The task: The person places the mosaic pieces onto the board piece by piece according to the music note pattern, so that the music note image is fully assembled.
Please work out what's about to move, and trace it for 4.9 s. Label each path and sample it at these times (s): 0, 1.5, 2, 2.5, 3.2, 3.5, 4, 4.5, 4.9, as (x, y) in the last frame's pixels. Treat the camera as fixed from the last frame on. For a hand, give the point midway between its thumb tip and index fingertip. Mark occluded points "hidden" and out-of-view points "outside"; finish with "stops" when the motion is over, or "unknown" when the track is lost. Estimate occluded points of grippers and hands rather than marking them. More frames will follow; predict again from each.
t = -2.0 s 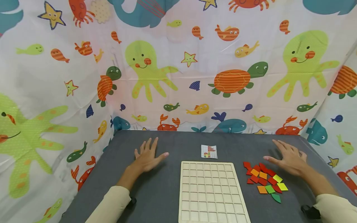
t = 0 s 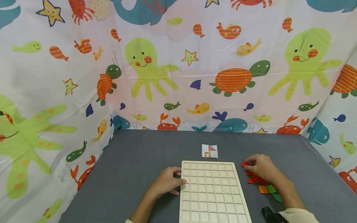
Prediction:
red square tile: (244, 165) (224, 163) (222, 164) (215, 163) (209, 164) stops
right hand: (245, 165) (224, 164) (222, 164) (215, 163) (209, 165) (209, 166) (209, 166) (218, 162) (231, 159)

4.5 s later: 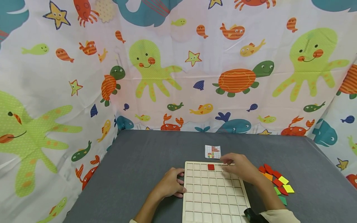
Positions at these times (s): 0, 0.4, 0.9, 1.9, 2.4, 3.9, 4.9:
red triangle tile: hidden hidden (252, 175) (248, 171) (248, 169) (228, 164) (220, 165)
right hand: (222, 163) (234, 160) (248, 164) (248, 169) (247, 170) (227, 165) (219, 167)

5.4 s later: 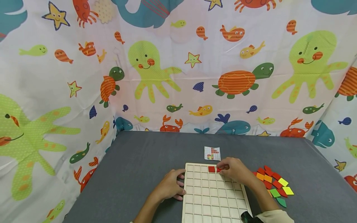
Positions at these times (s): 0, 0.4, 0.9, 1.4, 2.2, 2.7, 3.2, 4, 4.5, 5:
red square tile: (261, 171) (261, 171) (261, 171) (261, 171) (261, 171) (260, 169) (260, 169) (260, 169) (255, 165) (246, 164)
right hand: (219, 170) (218, 170) (223, 166) (238, 163) (260, 165) (259, 165) (261, 168) (260, 169) (254, 166) (244, 164)

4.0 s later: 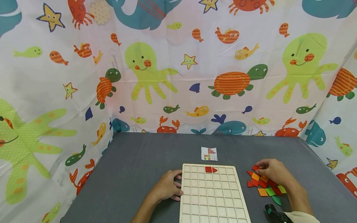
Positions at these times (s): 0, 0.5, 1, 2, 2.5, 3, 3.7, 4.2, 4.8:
red square tile: (255, 168) (251, 165) (241, 163) (220, 166) (213, 172) (211, 176) stops
right hand: (256, 168) (250, 165) (240, 163) (220, 166) (213, 172) (211, 175) (210, 176) (218, 171) (238, 164)

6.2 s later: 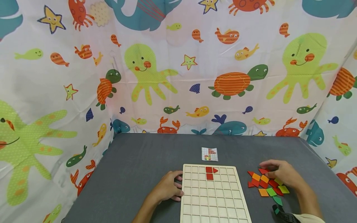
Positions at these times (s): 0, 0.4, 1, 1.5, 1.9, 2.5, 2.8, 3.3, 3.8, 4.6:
red square tile: hidden hidden hidden (275, 175) (277, 172) (276, 172) (274, 171) (259, 167) (242, 167) (223, 171)
right hand: (262, 169) (260, 168) (264, 168) (271, 169) (276, 169) (275, 172) (273, 171) (258, 166) (241, 167) (223, 172)

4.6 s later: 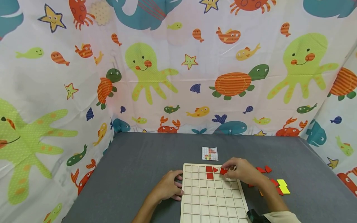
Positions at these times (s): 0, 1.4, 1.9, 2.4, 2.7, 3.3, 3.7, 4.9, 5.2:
red square tile: (224, 171) (217, 177) stops
red triangle tile: (250, 185) (250, 185) (250, 185) (250, 185) (250, 185) (250, 185) (250, 185) (248, 182) (244, 180)
right hand: (223, 172) (218, 176) (219, 175) (231, 167) (240, 166) (246, 170) (248, 178) (246, 184) (241, 181)

